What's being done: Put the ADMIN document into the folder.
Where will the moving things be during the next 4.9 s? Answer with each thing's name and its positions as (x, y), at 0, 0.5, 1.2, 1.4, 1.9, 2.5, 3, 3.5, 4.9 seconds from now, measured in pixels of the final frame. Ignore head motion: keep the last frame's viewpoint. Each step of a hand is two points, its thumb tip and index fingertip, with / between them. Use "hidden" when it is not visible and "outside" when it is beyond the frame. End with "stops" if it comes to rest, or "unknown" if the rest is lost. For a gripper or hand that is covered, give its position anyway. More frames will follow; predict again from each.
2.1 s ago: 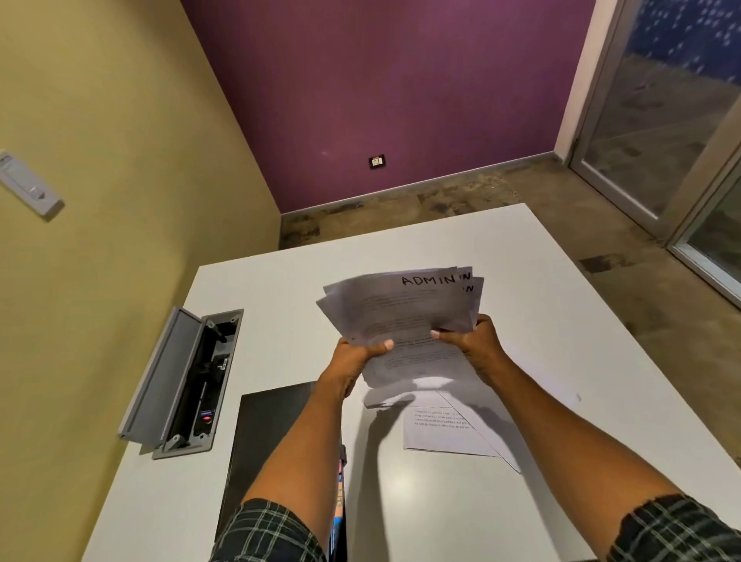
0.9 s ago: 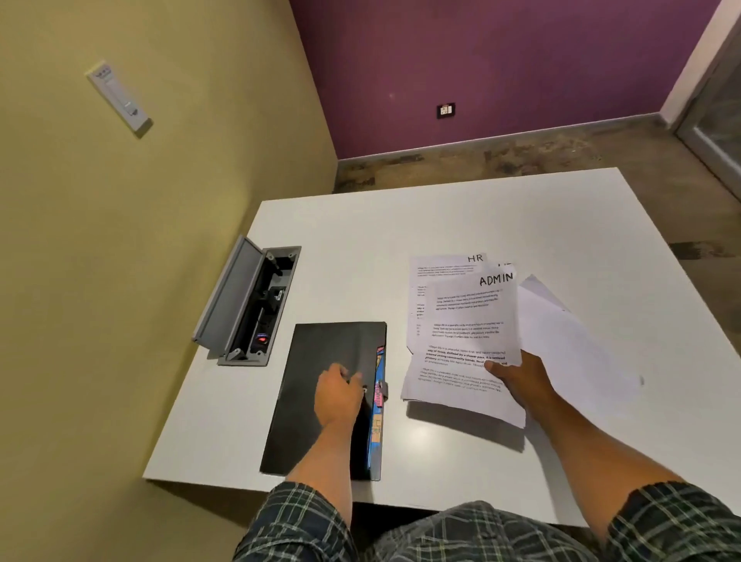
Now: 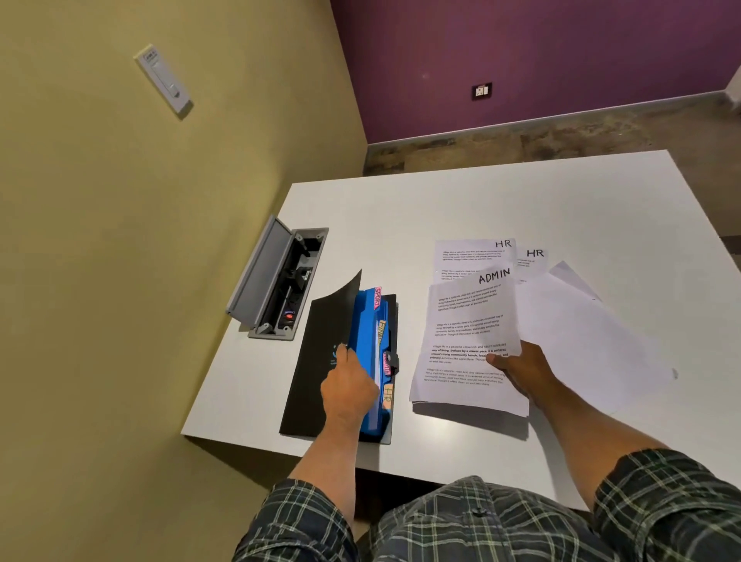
stack of ADMIN papers: (471, 342) (469, 344) (462, 338) (456, 341) (458, 338) (391, 295) (380, 321) (362, 314) (368, 306)
black expanding folder with blue dividers: (339, 362) (340, 362) (336, 356) (328, 355) (336, 350) (335, 345) (334, 342) (346, 339) (365, 339)
left hand: (373, 374)/(346, 349) (368, 380)/(357, 339) (379, 385)/(335, 342) (366, 384)/(329, 342) (364, 376)/(336, 334) (365, 366)/(338, 331) (356, 359)/(331, 326) (361, 351)/(339, 326) (385, 344)/(363, 322)
right hand: (490, 362)/(491, 343) (486, 363)/(488, 345) (480, 360)/(481, 344) (474, 360)/(475, 345) (476, 354)/(476, 340) (416, 306)/(417, 295) (408, 326)/(405, 312) (367, 327)/(371, 318) (378, 341)/(383, 339)

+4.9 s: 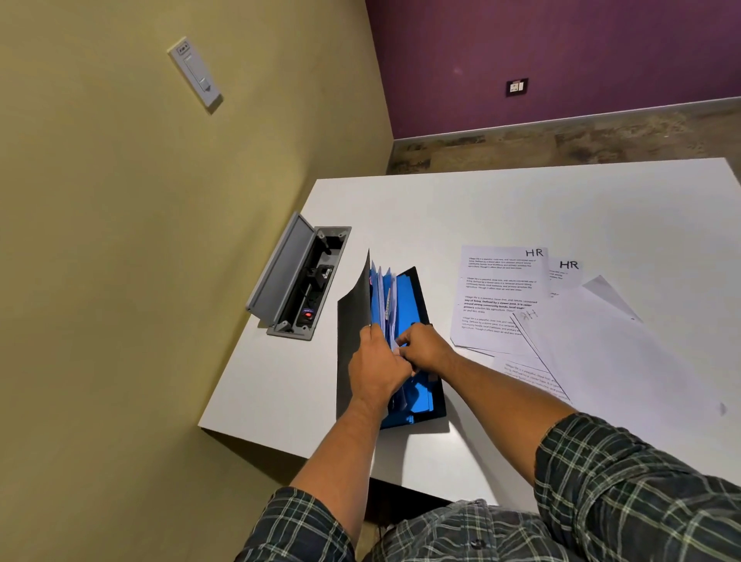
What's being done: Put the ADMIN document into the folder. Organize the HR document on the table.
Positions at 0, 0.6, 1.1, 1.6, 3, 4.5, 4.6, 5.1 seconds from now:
black expanding folder with blue dividers: (386, 348) (368, 364) stops
bunch of HR papers: (617, 362) (617, 362) (617, 362) (617, 353) (496, 362) (430, 334) (430, 335) (442, 326)
HR paper sheet: (500, 298) (500, 298) (500, 298) (500, 298) (500, 298) (507, 284) (509, 284) (514, 282)
left hand: (406, 355)/(385, 330) (403, 385)/(382, 353) (438, 376)/(429, 369) (503, 385)/(505, 367) (453, 352)/(449, 346) (398, 340)/(395, 331) (397, 340)/(394, 331) (413, 315)/(412, 304)
right hand: (398, 350)/(403, 348) (440, 356)/(440, 348) (510, 351)/(508, 343) (566, 364)/(572, 348) (544, 347)/(542, 355) (516, 344)/(554, 339) (521, 344)/(552, 339) (514, 342)/(563, 334)

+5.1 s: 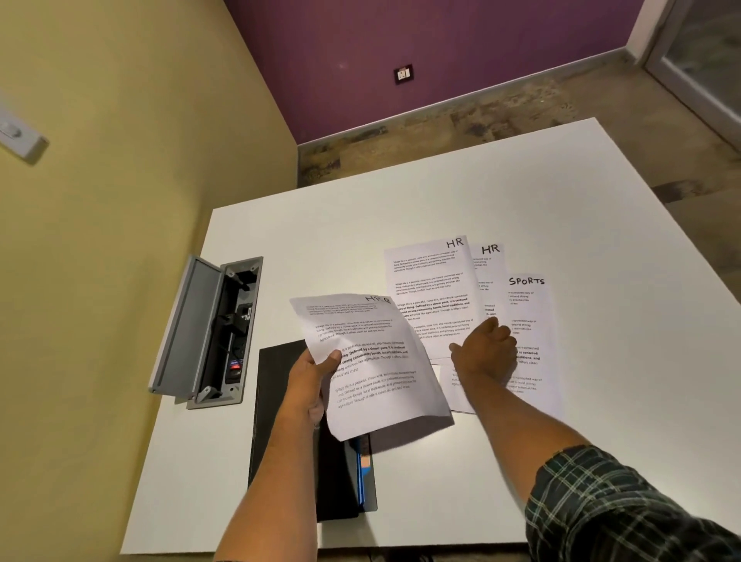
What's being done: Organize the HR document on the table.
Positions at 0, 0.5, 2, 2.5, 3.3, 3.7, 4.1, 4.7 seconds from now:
bunch of HR papers: (373, 365) (402, 308) (421, 326) (389, 318) (334, 317) (325, 318) (323, 331) (334, 338)
HR paper sheet: (435, 298) (449, 282) (441, 272) (417, 271) (373, 272) (361, 265) (365, 278) (373, 307)
HR paper sheet: (492, 287) (492, 287) (492, 287) (465, 286) (454, 300) (453, 304) (446, 305) (481, 296)
left hand: (342, 354)/(340, 340) (369, 320)/(364, 315) (402, 336)/(395, 327) (368, 334)/(360, 322) (325, 336)/(312, 322) (318, 339)/(307, 326) (315, 348)/(306, 333) (324, 345)/(318, 337)
right hand: (455, 347)/(499, 327) (473, 346)/(486, 324) (470, 332)/(471, 314) (473, 339)/(517, 335) (471, 345)/(514, 332) (481, 346)/(517, 329) (423, 358)/(436, 320) (495, 333)/(497, 327)

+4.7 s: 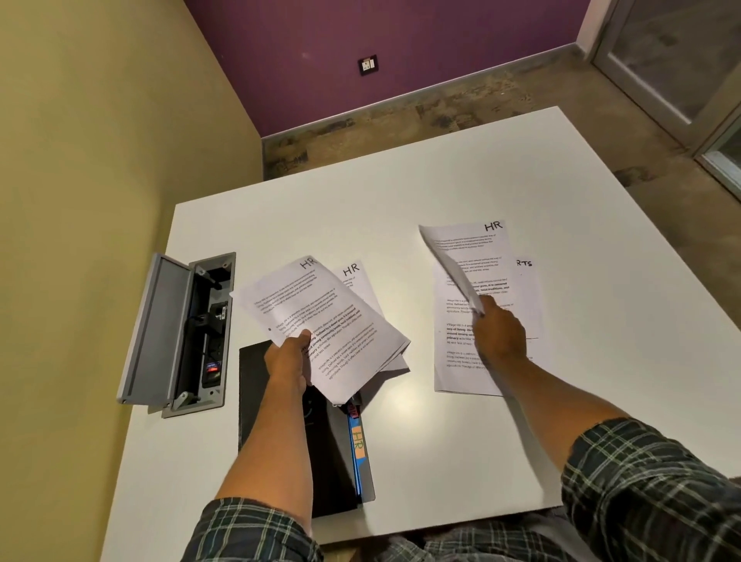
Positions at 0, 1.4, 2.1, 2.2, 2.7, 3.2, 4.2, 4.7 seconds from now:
bunch of HR papers: (323, 328) (357, 369) (371, 368) (372, 363) (389, 362) (425, 335) (428, 317) (424, 309)
HR paper sheet: (359, 295) (390, 329) hidden hidden hidden hidden hidden hidden
HR paper sheet: (470, 276) (473, 288) (381, 350) (379, 354) hidden hidden hidden hidden
left hand: (310, 337)/(303, 329) (335, 381)/(336, 368) (350, 375)/(349, 364) (345, 379)/(341, 364) (356, 390)/(357, 374) (400, 363)/(382, 345) (414, 360)/(401, 344) (395, 343)/(393, 342)
right hand: (480, 314)/(481, 309) (479, 332)/(470, 313) (394, 418)/(379, 387) (402, 396)/(394, 369) (431, 326)/(425, 328) (448, 342)/(442, 316) (468, 337)/(475, 316) (462, 320)/(468, 313)

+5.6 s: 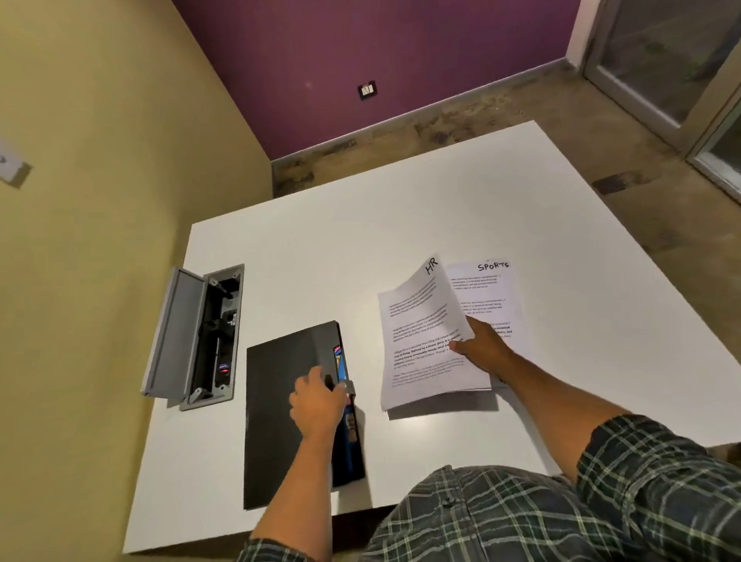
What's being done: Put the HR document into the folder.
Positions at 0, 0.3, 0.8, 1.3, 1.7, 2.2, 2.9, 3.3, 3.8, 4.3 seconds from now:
stack of ADMIN papers: hidden hidden hidden (327, 360) (348, 363) (350, 344) (333, 348) (336, 336) stops
black expanding folder with blue dividers: (300, 411) (300, 411) (297, 406) (309, 371) (332, 358) (337, 353) (326, 348) (330, 345) (338, 349) (336, 347)
bunch of HR papers: (428, 340) (428, 344) (429, 348) (420, 336) (398, 319) (375, 302) (370, 315) (373, 319) (383, 322) (381, 323)
left hand: (341, 384)/(322, 373) (354, 420)/(314, 388) (328, 406)/(318, 356) (315, 368)/(299, 361) (320, 359)/(311, 350) (339, 359)/(310, 344) (296, 359)/(283, 323) (348, 345)/(294, 340) (319, 364)/(293, 321) (364, 365)/(305, 334)
right hand: (451, 347)/(452, 324) (452, 353)/(451, 328) (456, 350)/(460, 300) (444, 332)/(432, 320) (385, 318)/(396, 305) (365, 327)/(380, 328) (365, 306)/(367, 315) (365, 307)/(365, 314) (378, 312)/(380, 324) (376, 315)/(373, 324)

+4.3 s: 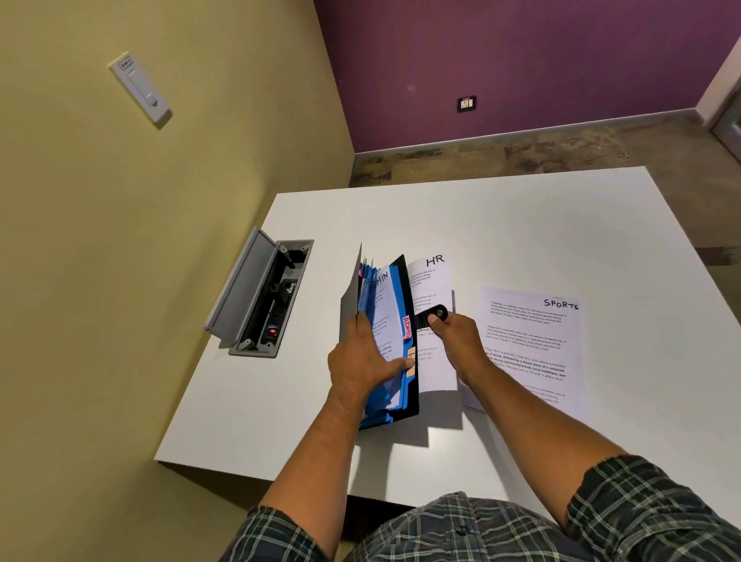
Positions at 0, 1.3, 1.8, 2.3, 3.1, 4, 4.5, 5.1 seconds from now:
black expanding folder with blue dividers: (380, 340) (386, 328) (397, 330) (397, 333) (393, 329) (390, 329) (397, 328) (398, 327)
bunch of HR papers: (434, 327) (443, 312) (460, 304) (470, 217) (445, 282) (426, 309) (415, 321) (411, 324)
left hand: (409, 361)/(361, 316) (348, 331)/(355, 303) (384, 329)/(384, 306) (388, 328)/(390, 313) (384, 321)/(383, 300) stops
right hand: (431, 318)/(426, 326) (445, 299)/(440, 308) (450, 296)/(454, 293) (486, 204)/(517, 155) (451, 259)/(477, 218) (437, 293)/(437, 277) (414, 310)/(421, 279) (416, 307)/(415, 300)

